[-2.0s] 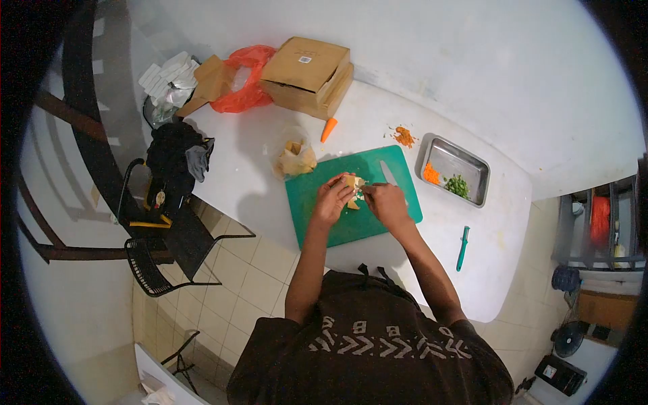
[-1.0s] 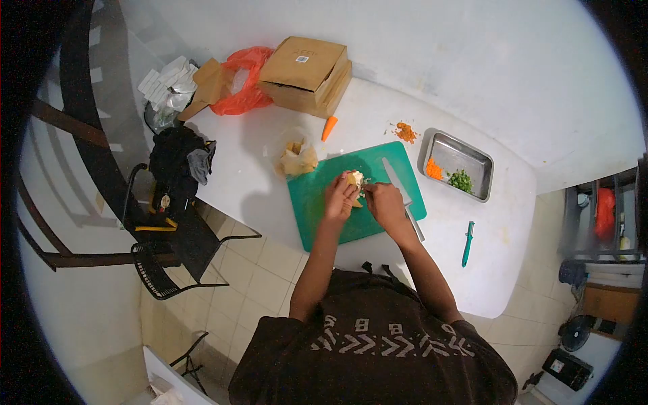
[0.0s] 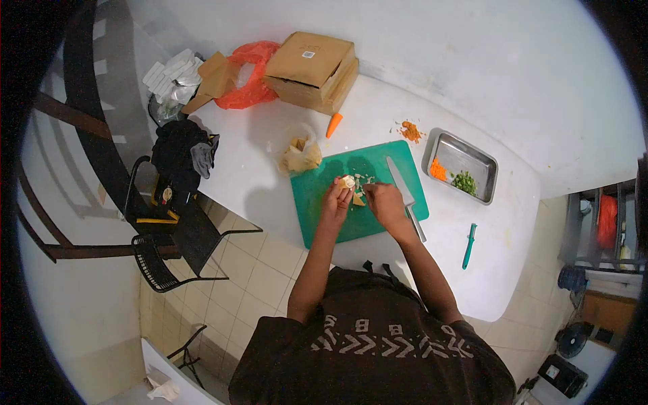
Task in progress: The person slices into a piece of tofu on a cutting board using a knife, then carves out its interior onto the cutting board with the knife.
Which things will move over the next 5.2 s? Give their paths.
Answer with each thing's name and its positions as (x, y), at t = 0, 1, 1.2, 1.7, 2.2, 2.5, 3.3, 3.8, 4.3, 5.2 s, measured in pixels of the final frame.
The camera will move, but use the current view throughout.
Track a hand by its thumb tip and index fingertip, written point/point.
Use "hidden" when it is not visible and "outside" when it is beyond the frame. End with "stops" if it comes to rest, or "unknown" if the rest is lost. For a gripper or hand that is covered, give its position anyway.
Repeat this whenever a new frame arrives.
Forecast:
left hand: (334, 180)/(341, 176) (339, 184)/(344, 183) (341, 184)/(345, 185) (342, 185)/(344, 187) (344, 187)/(350, 186) stops

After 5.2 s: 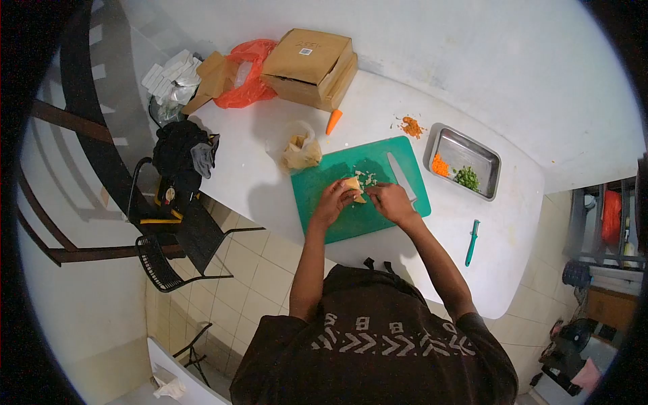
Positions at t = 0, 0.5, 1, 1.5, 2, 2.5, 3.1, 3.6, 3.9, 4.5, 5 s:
fried tofu wedge: (351, 184) (353, 184) (349, 183) (333, 188) (334, 191) (343, 189) (359, 179) (357, 179) (353, 180) (349, 182) (353, 186)
metal spoon: (366, 190) (364, 188) (363, 187) (345, 191) (346, 194) (356, 191) (373, 186) (371, 188) (376, 181) (365, 188) (365, 188)
left hand: (343, 183)/(351, 179) (345, 184)/(352, 179) (344, 183)/(352, 180) (326, 189)/(336, 185) (325, 195)/(333, 189) (335, 190)/(342, 186) (352, 180)/(358, 179) (349, 181)/(356, 179) stops
right hand: (372, 195)/(368, 191) (369, 194)/(365, 187) (370, 193)/(366, 188) (351, 196)/(346, 191) (351, 197)/(349, 194) (366, 196)/(364, 193) (378, 189)/(377, 185) (374, 189)/(375, 188) (380, 184)/(380, 184) (373, 190)/(374, 188) (372, 193)/(371, 191)

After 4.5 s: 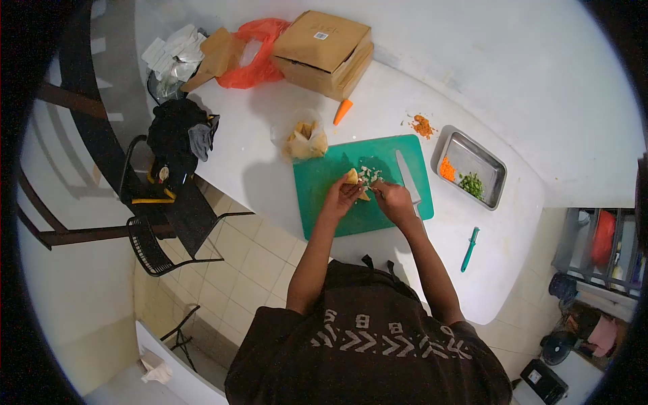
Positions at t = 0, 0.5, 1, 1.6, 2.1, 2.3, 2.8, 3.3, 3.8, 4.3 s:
fried tofu wedge: (350, 177) (355, 182) (354, 182) (355, 180) (353, 181) (355, 183) (349, 182) (340, 187) (347, 187) hidden
metal spoon: (369, 186) (368, 187) (368, 186) (368, 185) (370, 186) (370, 187) (378, 189) (385, 207) (387, 204) (377, 196)
left hand: (345, 175)/(353, 175) (348, 177)/(356, 176) (346, 177)/(356, 177) (347, 177)/(356, 178) (345, 176)/(353, 177) (348, 178)/(356, 178) (344, 179)/(350, 179) (343, 192)/(338, 182) (347, 189)/(342, 181) (334, 171)/(352, 164)
right hand: (377, 189)/(377, 187) (375, 192)/(375, 190) (374, 191)/(369, 187) (376, 190)/(373, 187) (378, 191)/(377, 189) (375, 191)/(374, 189) (385, 191)/(383, 186) (387, 212)/(387, 207) (392, 208)/(391, 205) (377, 200)/(377, 194)

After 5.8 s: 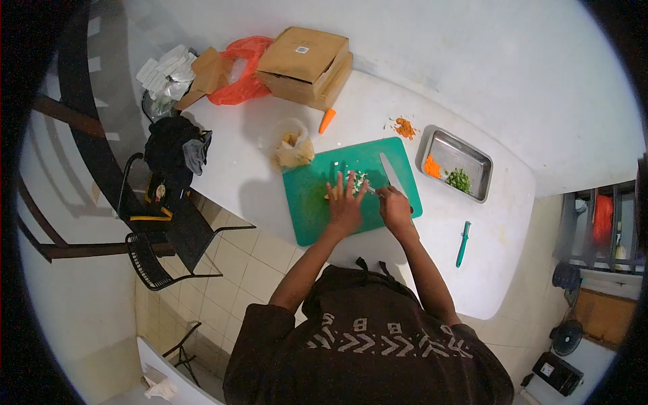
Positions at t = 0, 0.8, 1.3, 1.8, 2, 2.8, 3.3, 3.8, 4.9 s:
fried tofu wedge: hidden (331, 193) (333, 192) (325, 188) (318, 187) (325, 186) (332, 187) (330, 189) (338, 191)
metal spoon: (375, 192) (373, 194) (374, 205) (365, 208) (365, 210) (365, 202) (356, 195) (354, 201) (353, 193)
left hand: (355, 204)/(362, 180) (349, 193)/(351, 184) (332, 198)/(333, 187) (327, 192)/(325, 188) (318, 190)/(315, 185) (324, 193)/(324, 185) (321, 190)/(329, 181) (318, 189)/(326, 181) (327, 187)/(333, 185)
right hand: (384, 197)/(380, 192) (372, 195)/(371, 190) (377, 211)/(377, 205) (369, 216)/(369, 209) (370, 217)/(369, 211) (368, 207)/(365, 200) (366, 206)/(363, 197) (365, 209)/(359, 198) (362, 206)/(358, 196)

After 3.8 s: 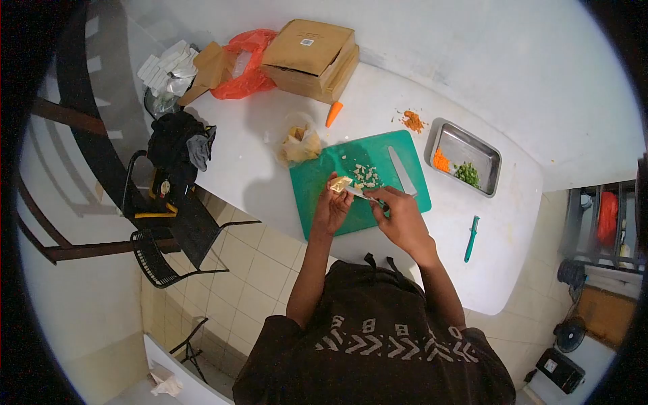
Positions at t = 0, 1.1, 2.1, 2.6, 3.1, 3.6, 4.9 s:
metal spoon: (364, 196) (364, 188) (364, 189) (364, 189) (363, 189) (363, 187) (357, 181)
right hand: (376, 204)/(370, 193) (373, 201)/(369, 192) (373, 202)/(368, 192) (373, 200)/(368, 190) (377, 200)/(371, 191) (376, 198)/(370, 190) (373, 192)/(361, 182)

